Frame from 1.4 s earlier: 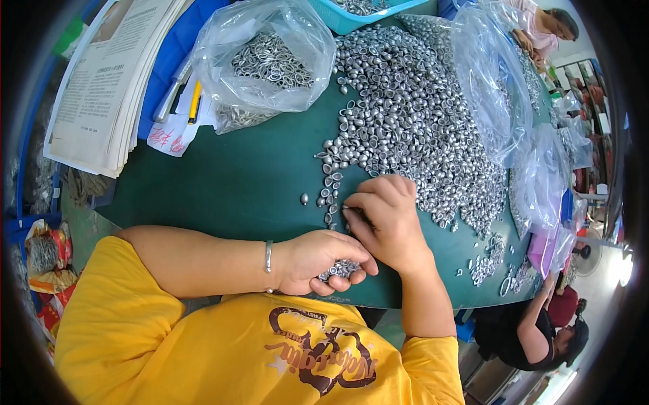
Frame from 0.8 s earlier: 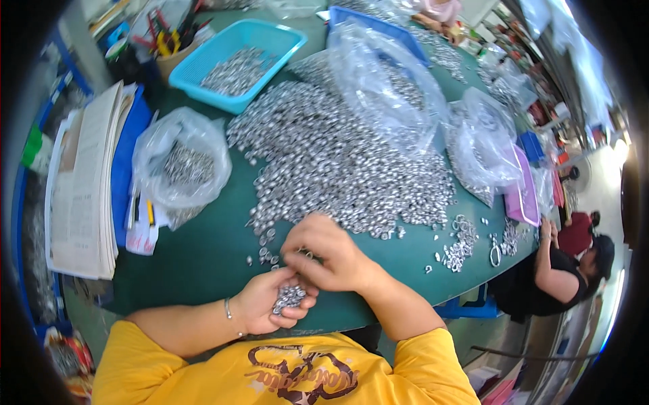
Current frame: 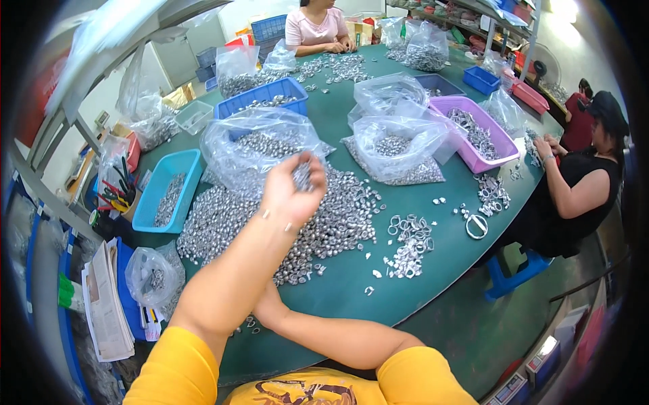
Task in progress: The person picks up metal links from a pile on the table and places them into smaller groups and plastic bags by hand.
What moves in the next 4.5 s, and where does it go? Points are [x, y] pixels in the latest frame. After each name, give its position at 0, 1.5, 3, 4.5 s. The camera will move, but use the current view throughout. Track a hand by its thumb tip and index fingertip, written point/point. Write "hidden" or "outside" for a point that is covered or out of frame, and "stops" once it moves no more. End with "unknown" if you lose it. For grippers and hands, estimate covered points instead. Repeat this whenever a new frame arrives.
left hand: [297, 155]/[306, 153] [244, 317]/[243, 313] [179, 245]/[181, 238] [212, 303]/[208, 297]
right hand: [235, 276]/[232, 268] [259, 298]/[252, 296] [254, 296]/[249, 293] [263, 267]/[259, 273]

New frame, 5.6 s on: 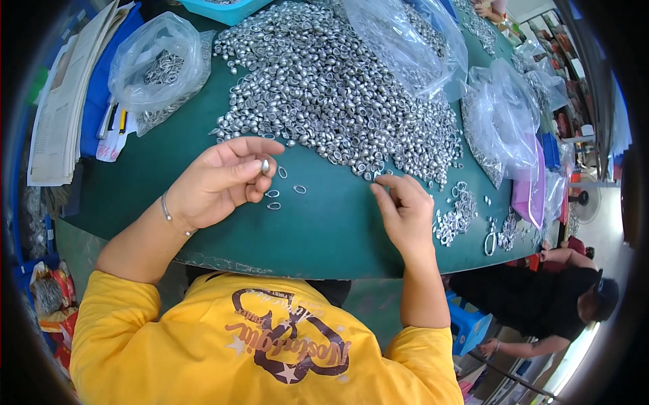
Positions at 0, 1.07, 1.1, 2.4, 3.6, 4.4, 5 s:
small bunch of silver metal beads: hidden hidden hidden [390, 193] [306, 182] [309, 183] hidden
left hand: [257, 160]/[274, 157] [247, 157]/[256, 158] [247, 157]/[256, 158] [222, 124]/[224, 117] [205, 146]/[204, 143] [205, 162]/[209, 155] [222, 183]/[222, 169]
right hand: [377, 187]/[379, 184] [417, 170]/[413, 171] [407, 169]/[405, 168] [398, 166]/[394, 180] [277, 170]/[271, 173] [289, 166]/[273, 160] [239, 196]/[246, 191]

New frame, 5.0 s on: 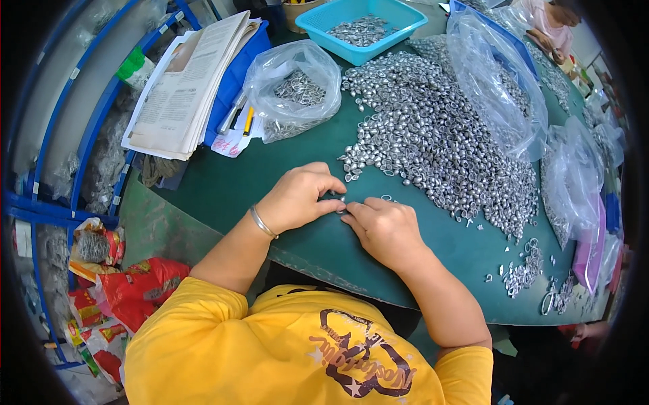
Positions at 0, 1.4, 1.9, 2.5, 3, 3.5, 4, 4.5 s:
left hand: [338, 204]/[341, 191] [339, 172]/[340, 170] [348, 177]/[348, 171] [350, 147]/[353, 149] [346, 153]/[353, 147] [326, 143]/[331, 143] [326, 140]/[330, 137] [345, 149]/[348, 142]
right hand: [352, 218]/[359, 215] [369, 172]/[370, 172] [369, 174]/[368, 171] [382, 120]/[383, 118] [384, 86]/[374, 88] [370, 99]/[369, 97] [375, 96]/[381, 101] [378, 95]/[377, 93]

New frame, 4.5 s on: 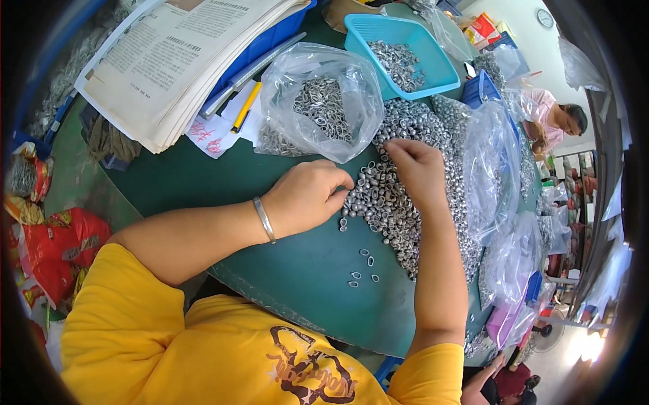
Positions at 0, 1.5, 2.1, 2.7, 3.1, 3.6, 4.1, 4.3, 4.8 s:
handful of silver metal pieces: hidden hidden hidden hidden hidden [321, 230] [328, 285] [330, 286] [325, 283]
left hand: [343, 191]/[348, 184] [356, 233]/[360, 218] [340, 202]/[339, 198] [331, 238]/[338, 229] [356, 223]/[354, 224] [344, 232]/[355, 228] [343, 277]/[351, 286] [348, 276]/[351, 289] [355, 250]/[357, 267]
right hand: [394, 146]/[391, 141] [389, 203]/[378, 203] [371, 230]/[364, 223] [361, 248]/[362, 244] [376, 238]/[365, 241] [387, 239]/[375, 243] [403, 241]/[393, 241] [404, 240]/[390, 240] [341, 283]/[334, 271]

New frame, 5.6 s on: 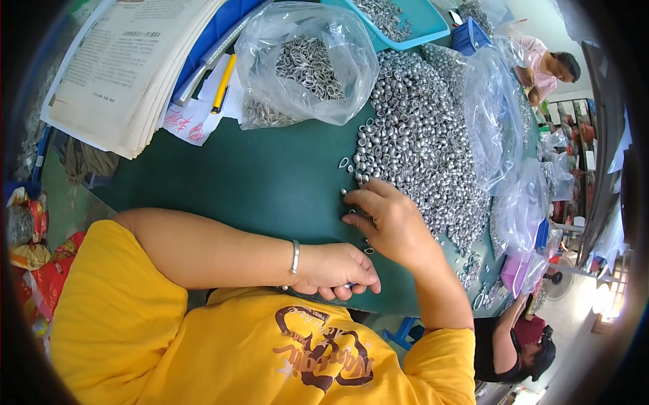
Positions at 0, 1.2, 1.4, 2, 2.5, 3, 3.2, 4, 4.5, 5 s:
left hand: [374, 280]/[374, 291] [372, 281]/[364, 295] [348, 302]/[343, 300] [368, 289]/[365, 297] [361, 293]/[360, 298] [365, 287]/[360, 298] [368, 287]/[365, 295] unknown
right hand: [359, 211]/[357, 199] [370, 211]/[371, 202] [350, 231]/[353, 221] [401, 239]/[403, 228] [380, 229]/[385, 219] [399, 202]/[390, 197] [410, 200]/[396, 190] [396, 206]/[393, 206] [388, 226]/[392, 225] [407, 242]/[407, 236]

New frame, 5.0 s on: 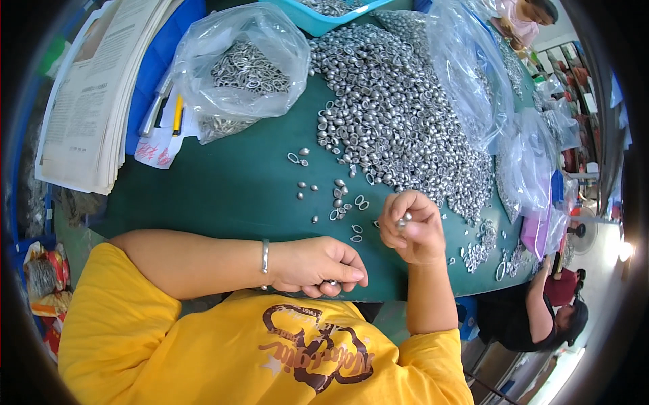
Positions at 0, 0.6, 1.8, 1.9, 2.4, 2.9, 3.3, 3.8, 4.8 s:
handful of silver metal pieces: [332, 282] [334, 284] [333, 282] [332, 282] [333, 282] [331, 284] hidden hidden [328, 205]
small bunch of silver metal beads: [404, 220] hidden hidden hidden [396, 193] [400, 202] [404, 209] [398, 212] [388, 216]
left hand: [361, 276]/[361, 285] [362, 277]/[362, 286] [362, 276]/[362, 285] [362, 276]/[361, 285] [362, 276]/[362, 285] [364, 277]/[361, 284] [345, 213]/[348, 202] [329, 210]/[331, 201] [355, 218]/[357, 207]
right hand: [392, 226]/[391, 219] [352, 200]/[351, 192] [380, 179]/[375, 174] [376, 181]/[374, 177] [370, 195]/[372, 185] [345, 185]/[349, 179] [398, 176]/[388, 181] [322, 155]/[320, 149] [387, 187]/[379, 197]

